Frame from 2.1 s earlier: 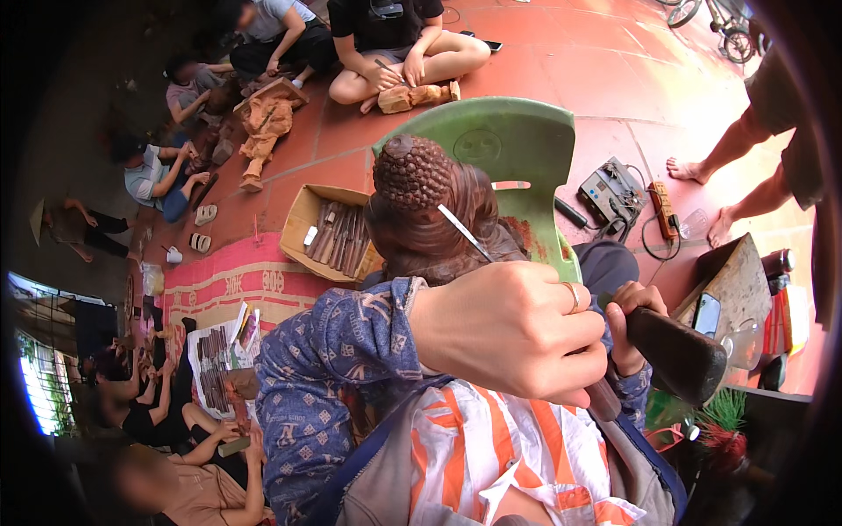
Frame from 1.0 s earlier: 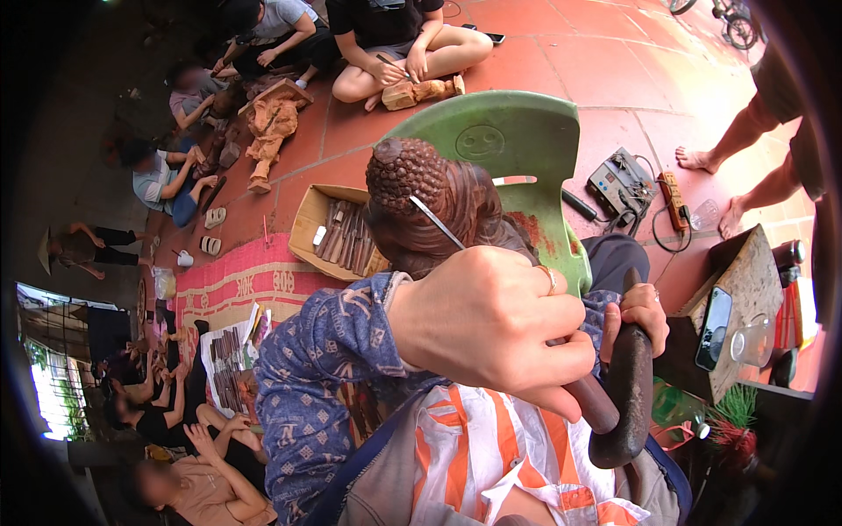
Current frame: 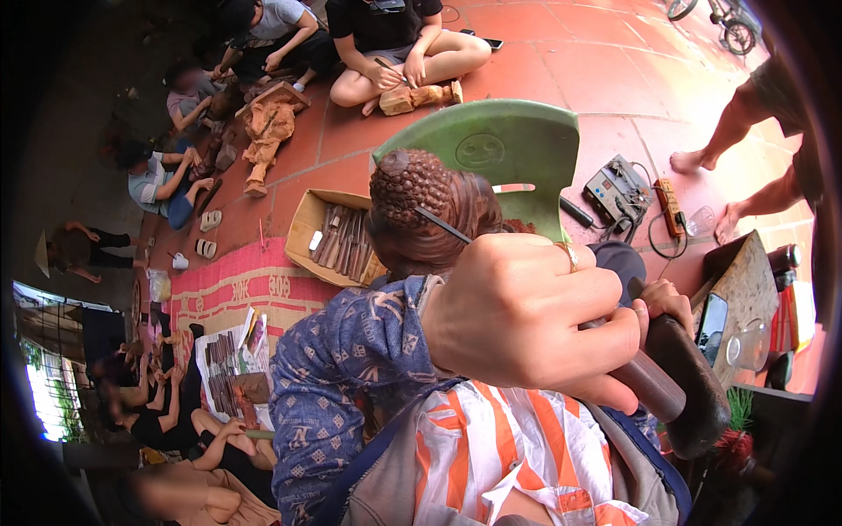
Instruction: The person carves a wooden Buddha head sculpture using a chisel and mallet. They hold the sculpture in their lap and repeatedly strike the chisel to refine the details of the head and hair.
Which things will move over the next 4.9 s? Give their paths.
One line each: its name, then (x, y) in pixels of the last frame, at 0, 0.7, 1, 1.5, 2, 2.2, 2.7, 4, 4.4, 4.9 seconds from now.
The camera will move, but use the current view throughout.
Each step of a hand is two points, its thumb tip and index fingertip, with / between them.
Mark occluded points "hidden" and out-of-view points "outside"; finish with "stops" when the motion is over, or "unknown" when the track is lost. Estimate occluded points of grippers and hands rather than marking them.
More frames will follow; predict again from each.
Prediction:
wooden-handled chisel: (592, 329) (595, 343) (644, 251) (628, 226) (626, 177) (626, 173) (617, 164) (482, 345) (475, 351) (475, 380)
dark wooden mallet: (680, 364) (669, 373) (698, 348) (698, 343) (741, 267) (746, 244) (760, 240) (595, 401) (593, 424) (604, 443)
left hand: (601, 388)/(602, 324) (599, 378)/(617, 330) (653, 289)/(699, 248) (656, 270)/(693, 210) (677, 228)/(694, 160) (668, 212)/(690, 148) (714, 226)/(732, 110) (531, 423)/(476, 381) (527, 429)/(480, 372) (512, 463)/(458, 383)
right hand: (633, 303)/(649, 308) (623, 312)/(642, 318) (637, 298)/(655, 303) (634, 295)/(653, 302) (664, 264)/(683, 269) (666, 255)/(685, 254) (688, 243)/(706, 245) (581, 333)/(603, 344) (581, 355)/(614, 360) (640, 346)/(658, 378)

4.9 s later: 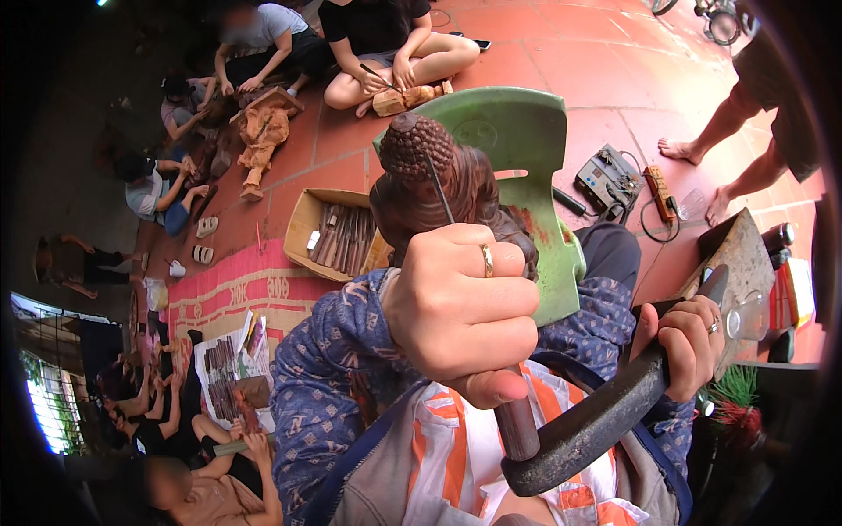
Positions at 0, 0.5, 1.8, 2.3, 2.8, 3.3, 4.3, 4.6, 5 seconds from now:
wooden-handled chisel: (487, 322) (490, 323) (514, 316) (515, 337) (510, 304) (566, 311) (591, 279) (556, 291) (550, 276)
dark wooden mallet: (618, 401) (634, 420) (647, 398) (649, 413) (661, 405) (666, 385) (701, 360) (681, 358) (656, 348)
left hand: (533, 403)/(470, 333) (539, 399)/(479, 332) (539, 425)/(509, 321) (517, 440)/(497, 317) (545, 394)/(515, 323) (590, 400)/(579, 308) (611, 361)/(590, 281) (574, 338)/(586, 306) (570, 332)/(569, 281)
right hand: (641, 299)/(664, 330) (649, 315)/(669, 345) (638, 296)/(664, 324) (665, 301)/(681, 335) (661, 292)/(682, 323) (653, 283)/(675, 308) (661, 277)/(681, 287) (628, 289)/(652, 296) (603, 288)/(625, 292)

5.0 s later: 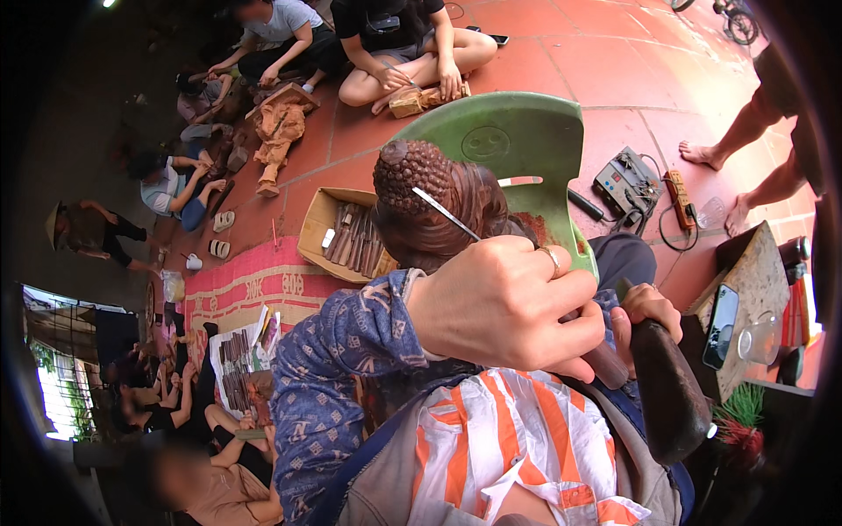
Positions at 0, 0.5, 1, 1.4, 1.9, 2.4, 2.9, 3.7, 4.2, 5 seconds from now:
wooden-handled chisel: (553, 305) (571, 322) (557, 320) (588, 321) (593, 301) (600, 308) (588, 321) (516, 352) (482, 386) (572, 349)
dark wooden mallet: (660, 375) (663, 371) (671, 375) (673, 371) (689, 361) (710, 369) (688, 376) (655, 414) (618, 446) (669, 397)
left hand: (569, 363)/(571, 314) (588, 391)/(590, 319) (580, 374)/(594, 341) (606, 374)/(618, 313) (606, 367)/(616, 299) (613, 376)/(615, 310) (593, 383)/(602, 321) (537, 437)/(519, 359) (473, 480)/(476, 374) (588, 403)/(610, 352)
right hand: (612, 308)/(634, 315) (622, 302)/(642, 310) (625, 303)/(646, 312) (619, 300)/(644, 307) (631, 297)/(654, 304) (642, 302)/(665, 310) (641, 307)/(663, 312) (626, 319)/(651, 339) (657, 337)/(666, 375) (634, 314)/(654, 328)

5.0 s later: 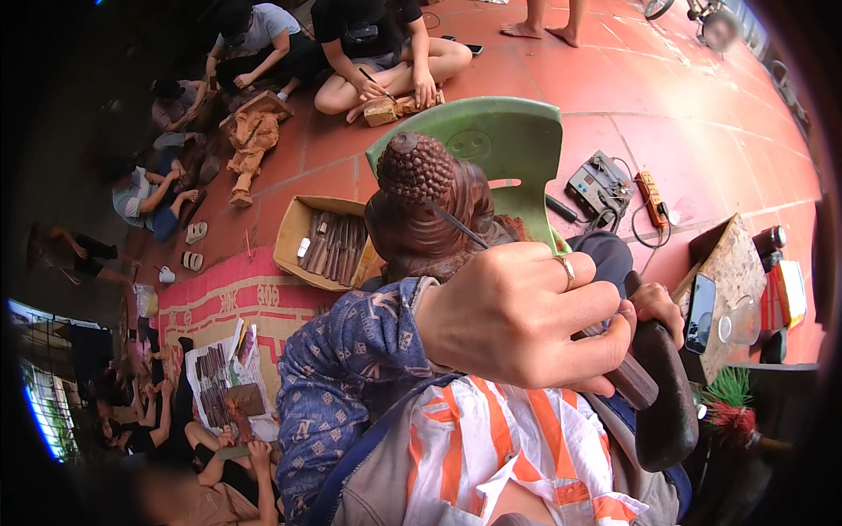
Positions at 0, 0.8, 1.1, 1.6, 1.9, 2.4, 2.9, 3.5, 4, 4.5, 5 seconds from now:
wooden-handled chisel: (572, 329) (582, 322) (560, 335) (502, 340) (570, 324) (579, 235) (585, 229) (579, 258) (588, 260) (579, 267) (588, 291)
dark wooden mallet: (660, 375) (682, 389) (683, 399) (672, 412) (672, 365) (671, 280) (677, 288) (681, 317) (680, 331) (681, 328) (690, 350)
left hand: (593, 379)/(610, 327) (594, 404)/(602, 326) (570, 447)/(600, 349) (544, 398)/(559, 363) (581, 344)/(618, 327) (612, 277)/(616, 238) (602, 268)/(615, 230) (603, 299)/(622, 257) (625, 306)/(632, 254) (618, 324)/(609, 263) (616, 353)/(624, 275)
right hand: (619, 301)/(639, 312) (636, 303)/(655, 313) (668, 307)/(684, 330) (652, 312)/(668, 334) (618, 306)/(637, 313) (594, 282)/(609, 260) (593, 285)/(608, 261) (585, 307)/(600, 287) (590, 316)/(601, 285) (589, 326)/(608, 301) (634, 309)/(641, 296)

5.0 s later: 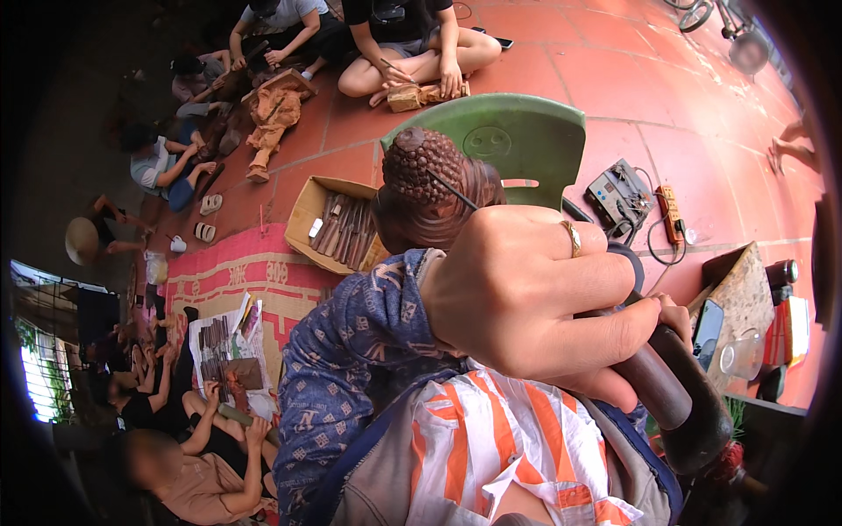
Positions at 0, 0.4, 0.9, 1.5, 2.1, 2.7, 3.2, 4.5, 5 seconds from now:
wooden-handled chisel: (589, 316) (564, 336) (523, 353) (405, 296) (391, 296) (283, 210) (282, 196) (293, 230) (309, 230)
dark wooden mallet: (687, 381) (662, 317) (556, 273) (535, 260) (531, 219) stops
dark wooden Buddha statue: (437, 208) (437, 208) (437, 208) (437, 208) (437, 208) (457, 250) stops
left hand: (609, 382)/(629, 305) (607, 387)/(635, 339) (525, 361)/(565, 333) (439, 345)/(404, 257) (472, 323)/(435, 278) (365, 188)/(300, 168) (365, 184)/(302, 156) (382, 190)/(307, 181) (401, 186)/(323, 177)
right hand: (636, 330)/(645, 318) (590, 306)/(607, 312) (552, 314)/(570, 278) (541, 296)/(552, 261) (487, 322)/(492, 309) (423, 230)/(429, 150) (421, 225)/(431, 157) stops

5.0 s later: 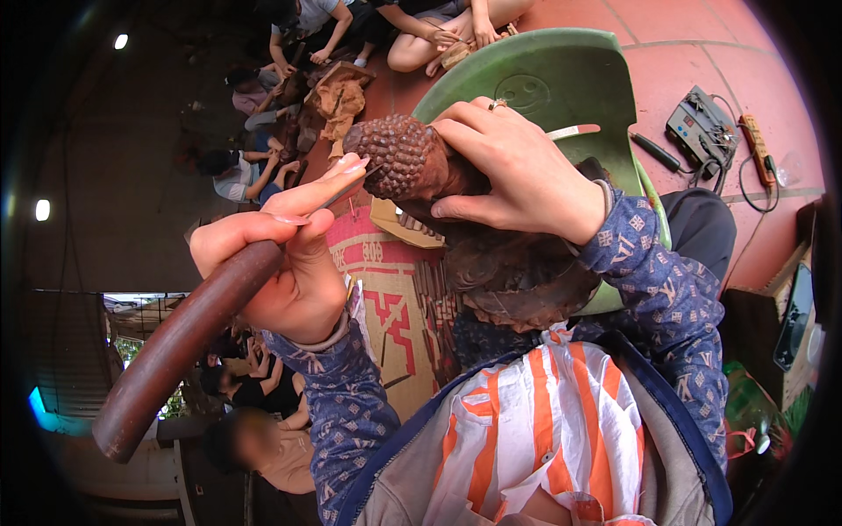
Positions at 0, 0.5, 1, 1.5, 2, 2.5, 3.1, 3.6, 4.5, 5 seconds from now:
wooden-handled chisel: (250, 266) (239, 266) (267, 309) (219, 318) (197, 237) (188, 192) (194, 144) (229, 82) (268, 268) (514, 347)
left hand: (325, 203)/(264, 215) (309, 215)/(257, 217) (351, 200)/(291, 216) (352, 245)/(288, 229) (338, 169)/(298, 161) (357, 156)/(333, 154) (364, 153)/(346, 145) (357, 147)/(340, 134) (322, 303)/(306, 271) (466, 364)/(487, 338)
right hand: (449, 202)/(433, 134) (446, 204)/(436, 136) (445, 203)/(433, 137) (443, 204)/(427, 136) (442, 205)/(426, 138) (442, 204)/(426, 139) (441, 204)/(424, 137) (441, 203)/(424, 138) (454, 212)/(439, 131) (518, 381)/(496, 323)

